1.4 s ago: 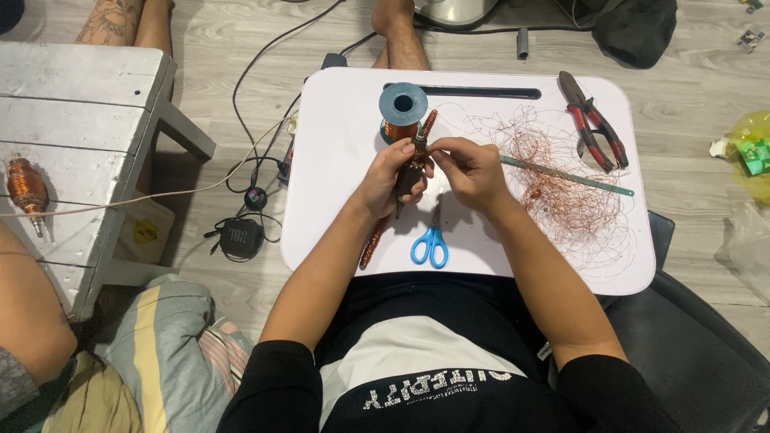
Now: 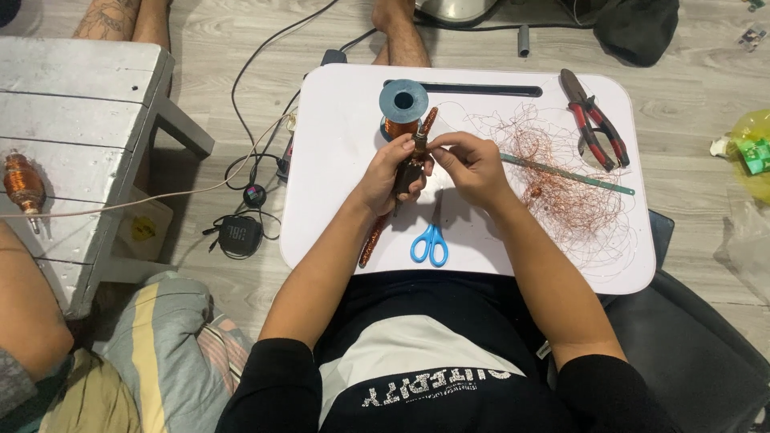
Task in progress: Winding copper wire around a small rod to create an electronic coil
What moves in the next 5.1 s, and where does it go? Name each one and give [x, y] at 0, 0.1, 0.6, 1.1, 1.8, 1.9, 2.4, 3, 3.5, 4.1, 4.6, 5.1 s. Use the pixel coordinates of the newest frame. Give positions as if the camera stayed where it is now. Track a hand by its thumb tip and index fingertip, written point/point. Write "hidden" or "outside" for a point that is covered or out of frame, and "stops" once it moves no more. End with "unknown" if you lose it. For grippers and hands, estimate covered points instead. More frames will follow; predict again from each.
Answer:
left hand: [410, 142]/[427, 145] [410, 142]/[426, 147] [410, 155]/[427, 168] [408, 156]/[431, 174] [411, 138]/[416, 143] [410, 139]/[412, 147] [414, 144]/[409, 147] [419, 148]/[412, 149] [415, 146]/[410, 149] [412, 138]/[412, 145] [424, 149]/[423, 140] [412, 142]/[418, 143]
right hand: [430, 150]/[425, 143] [433, 151]/[429, 136] [436, 164]/[421, 149] [432, 169]/[426, 157] [430, 149]/[429, 143] [430, 149]/[428, 145] [426, 158]/[426, 150] [427, 158]/[429, 152] [426, 157]/[426, 156] [430, 149]/[431, 148] [432, 145]/[432, 145] [425, 150]/[424, 146]

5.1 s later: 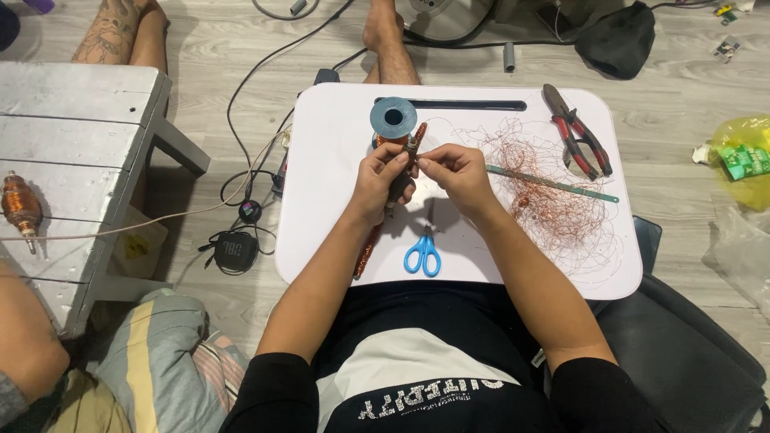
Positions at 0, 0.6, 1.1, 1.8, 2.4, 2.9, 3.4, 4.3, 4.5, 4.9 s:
left hand: [402, 154]/[409, 155] [399, 152]/[406, 160] [397, 152]/[402, 162] [401, 155]/[415, 161] [406, 157]/[416, 150] [404, 156]/[412, 146] [431, 181]/[424, 152] [420, 171]/[413, 150] [420, 171]/[413, 151] [412, 163]/[405, 148]
right hand: [415, 162]/[414, 158] [416, 168]/[417, 167] [417, 171]/[416, 138] [418, 174]/[409, 153] [417, 181]/[409, 166] [416, 174]/[408, 160] [427, 159]/[420, 145] [428, 161]/[420, 150] [429, 160]/[420, 151] [428, 154]/[418, 153]

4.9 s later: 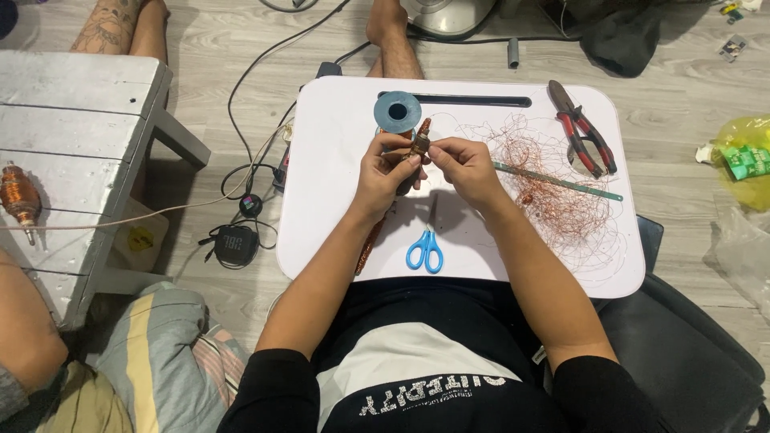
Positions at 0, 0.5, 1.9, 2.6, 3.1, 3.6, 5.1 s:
small dark motor armature: [410, 168] [403, 164] [402, 170] [393, 174] [383, 172] [402, 174] [413, 180]
left hand: [416, 157]/[409, 141] [397, 140]/[400, 134] [408, 148]/[417, 142] [406, 151]/[411, 149] [393, 147]/[394, 149] [417, 159]/[415, 164] [417, 159]/[423, 126]
right hand: [433, 148]/[423, 146] [433, 149]/[430, 139] [444, 140]/[432, 137] [438, 151]/[426, 145] [453, 147]/[445, 142] [419, 172]/[424, 162] [432, 153]/[435, 154]

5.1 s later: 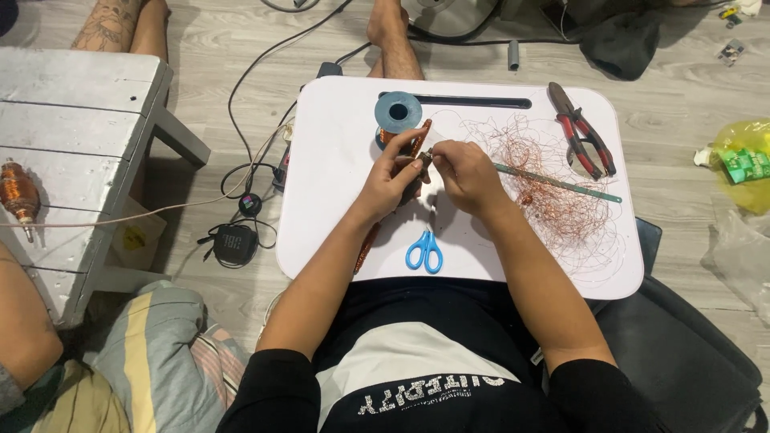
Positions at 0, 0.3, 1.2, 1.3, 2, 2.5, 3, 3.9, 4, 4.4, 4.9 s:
left hand: [418, 160]/[424, 127] [420, 163]/[433, 140] [411, 153]/[413, 150] [410, 152]/[411, 152] [403, 153]/[401, 159] [419, 151]/[426, 156] [408, 146]/[422, 147] [409, 145]/[422, 146] [408, 145]/[420, 144] [405, 145]/[409, 148] [404, 144]/[419, 149]
right hand: [434, 154]/[436, 155] [432, 156]/[440, 168] [423, 161]/[436, 175] [423, 161]/[434, 175] [419, 164]/[410, 152] [419, 164]/[417, 143] [418, 161]/[418, 141] [422, 155]/[424, 157] [421, 155]/[423, 152] [420, 155]/[422, 156] [426, 154]/[428, 157]

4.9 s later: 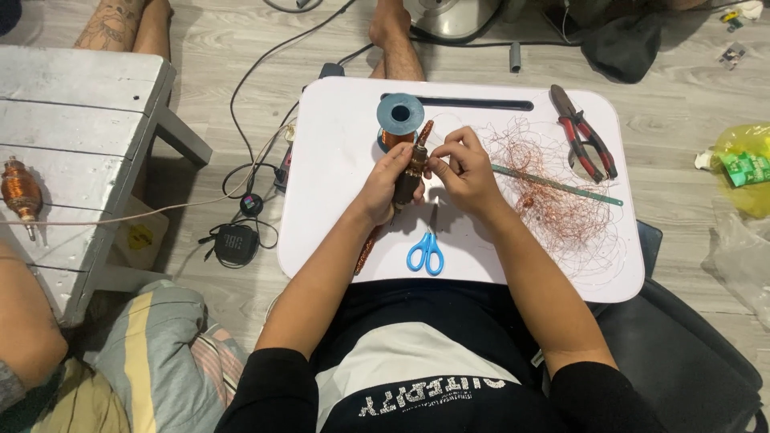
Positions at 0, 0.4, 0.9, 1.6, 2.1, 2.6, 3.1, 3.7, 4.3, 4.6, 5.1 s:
left hand: [407, 146]/[422, 152] [403, 146]/[417, 153] [408, 149]/[416, 155] [408, 146]/[421, 155] [404, 143]/[419, 157] [404, 145]/[416, 155] [404, 144]/[411, 154] [403, 142]/[417, 155] [404, 145]/[408, 156] stops

